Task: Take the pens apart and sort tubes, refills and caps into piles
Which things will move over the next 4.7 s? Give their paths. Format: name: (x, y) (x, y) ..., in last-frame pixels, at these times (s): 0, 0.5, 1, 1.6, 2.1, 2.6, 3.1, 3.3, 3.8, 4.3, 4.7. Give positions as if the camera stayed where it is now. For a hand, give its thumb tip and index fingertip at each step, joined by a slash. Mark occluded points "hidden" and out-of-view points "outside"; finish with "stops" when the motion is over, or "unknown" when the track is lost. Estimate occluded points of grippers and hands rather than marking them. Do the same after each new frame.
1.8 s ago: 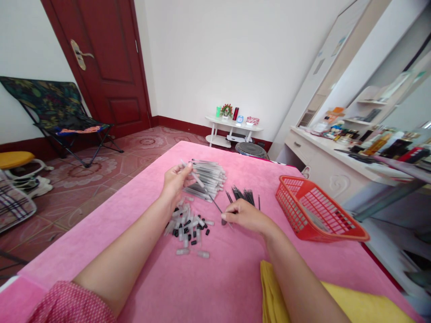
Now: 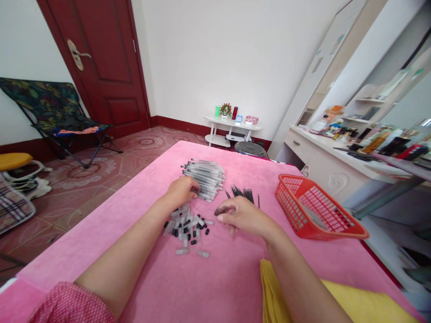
translucent pen tube: hidden (208, 191) (210, 193) (194, 174) (207, 183) (208, 183) (207, 183) (208, 184) (208, 184) (202, 181) (205, 184)
clear pen cap: hidden (220, 199) (222, 199) (204, 227) (207, 243) stops
left hand: (195, 196)/(199, 193) (213, 196)/(216, 197) (215, 195)/(212, 199) (193, 166)/(192, 164) (209, 175)/(205, 175) (211, 176)/(205, 176) (211, 177)/(205, 177) (211, 177)/(206, 177) (211, 178)/(206, 178) (203, 173)/(199, 175) (210, 177)/(206, 178)
right hand: (221, 215)/(218, 218) (219, 203)/(218, 202) (222, 200)/(223, 207) (204, 225)/(209, 228) (223, 191)/(220, 204) (221, 195)/(221, 202) (221, 195)/(221, 199) (221, 196)/(222, 200) (220, 195)/(219, 202) (223, 202)/(226, 204) (223, 198)/(222, 203)

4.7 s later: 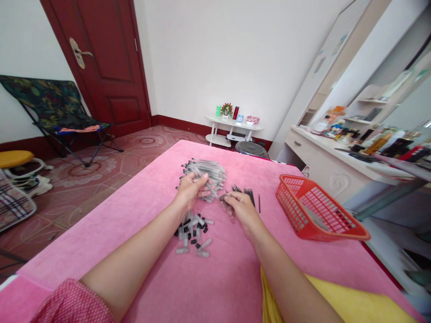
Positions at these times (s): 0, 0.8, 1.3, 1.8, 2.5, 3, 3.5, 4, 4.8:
translucent pen tube: (206, 183) (203, 181) (243, 174) hidden hidden hidden hidden hidden hidden
translucent pen tube: hidden hidden hidden hidden (209, 190) (211, 192) (214, 192) (201, 183) (208, 182)
black ink refill: (221, 199) (248, 200) hidden hidden hidden hidden hidden hidden hidden
clear pen cap: hidden hidden hidden hidden (222, 198) (223, 200) (227, 197) (237, 193) hidden
left hand: (211, 176)/(207, 177) (207, 172)/(204, 174) (218, 178)/(215, 177) (197, 196)/(200, 194) (213, 197)/(218, 198) (218, 197)/(217, 199) (222, 196)/(217, 197) (207, 180)/(204, 190) (210, 175)/(206, 174)
right hand: (224, 198)/(223, 203) (247, 195)/(250, 203) (248, 189)/(251, 196) (271, 190)/(273, 196) (221, 205)/(220, 197) (223, 200)/(223, 211) (227, 197)/(225, 204) (235, 196)/(235, 203) (221, 194)/(220, 204)

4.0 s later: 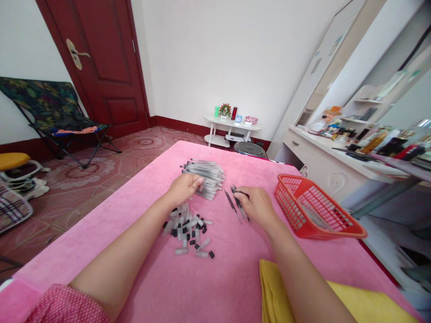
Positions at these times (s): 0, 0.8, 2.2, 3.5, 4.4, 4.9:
translucent pen tube: (199, 183) (207, 182) (208, 184) (203, 184) (212, 187) (275, 167)
left hand: (205, 180)/(202, 190) (209, 176)/(204, 175) (210, 177)/(204, 176) (204, 173)/(201, 174) (216, 179)/(211, 180) (204, 178)/(203, 177)
right hand: (234, 196)/(233, 202) (219, 194)/(218, 204) (221, 194)/(219, 204) (222, 201)/(222, 201) (228, 200)/(231, 201) (276, 182)/(279, 187)

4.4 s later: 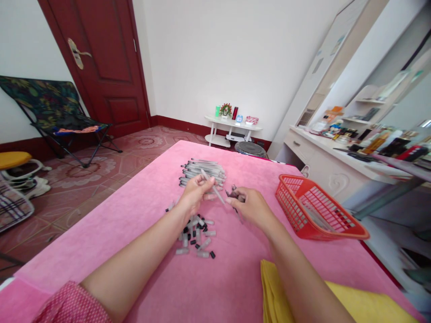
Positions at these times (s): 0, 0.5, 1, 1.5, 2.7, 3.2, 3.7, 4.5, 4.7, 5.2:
translucent pen tube: (213, 187) (276, 167) hidden hidden hidden hidden hidden hidden hidden hidden
translucent pen tube: hidden hidden hidden (208, 189) (197, 174) (202, 177) (207, 183) stops
left hand: (217, 179)/(212, 180) (205, 177)/(204, 177) (201, 192)/(204, 186) (213, 197)/(216, 195) (202, 171)/(204, 180) (208, 175)/(204, 170) (210, 176)/(205, 173) (210, 176)/(205, 174) (211, 177)/(205, 175) (207, 174)/(203, 174)
right hand: (229, 200)/(232, 201) (277, 183)/(281, 187) (249, 201)/(251, 206) (223, 203)/(225, 192) (236, 192)/(233, 193) (220, 201)/(219, 201) (219, 199)/(222, 202) (221, 196)/(222, 198) (221, 196)/(222, 201) (221, 201)/(226, 203)

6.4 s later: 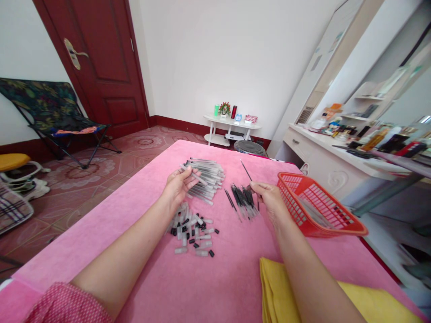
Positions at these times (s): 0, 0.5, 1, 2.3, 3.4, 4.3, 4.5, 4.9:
translucent pen tube: (197, 178) (201, 179) (216, 183) (306, 204) stops
translucent pen tube: hidden hidden hidden (194, 176) (209, 191) (210, 193) (209, 192) (212, 192)
black ink refill: (249, 175) (248, 197) hidden hidden hidden hidden hidden hidden
left hand: (193, 169)/(192, 168) (202, 171)/(199, 171) (222, 182)/(216, 180) (200, 175)/(197, 175) (210, 197)/(213, 198) (216, 193)/(205, 202) (216, 192)/(202, 202) (216, 194)/(209, 200)
right hand: (251, 182)/(248, 188) (246, 190)/(249, 196) (226, 196)/(230, 203) (255, 199)/(249, 194) (221, 207)/(219, 198) (223, 199)/(218, 197) (222, 199)/(216, 195) (226, 199)/(225, 205)

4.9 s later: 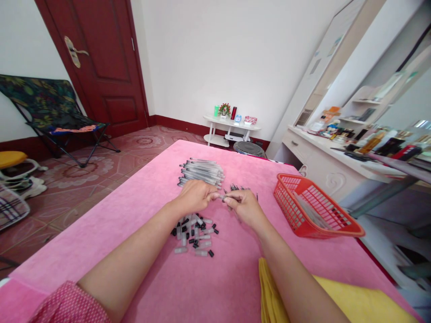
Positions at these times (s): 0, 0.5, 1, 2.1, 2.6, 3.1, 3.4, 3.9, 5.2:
translucent pen tube: (212, 192) (198, 178) (206, 182) (208, 184) (207, 184) (198, 177) (201, 179) (196, 177) (307, 212)
black ink refill: hidden hidden hidden hidden hidden hidden hidden (225, 202) (256, 189)
clear pen cap: (224, 197) (212, 208) hidden hidden hidden hidden hidden hidden hidden
left hand: (216, 194)/(209, 200) (200, 170)/(198, 168) (207, 175)/(204, 173) (211, 178)/(205, 176) (210, 178)/(204, 176) (197, 171)/(195, 172) (202, 172)/(199, 173) (198, 169)/(194, 170) (198, 190)/(201, 188)
right hand: (226, 200)/(224, 206) (210, 214)/(206, 213) (221, 191)/(216, 203) (221, 193)/(219, 200) (220, 194)/(219, 198) (216, 212)/(217, 217) (210, 217)/(210, 216) (235, 215)/(239, 223) (296, 188)/(300, 186)

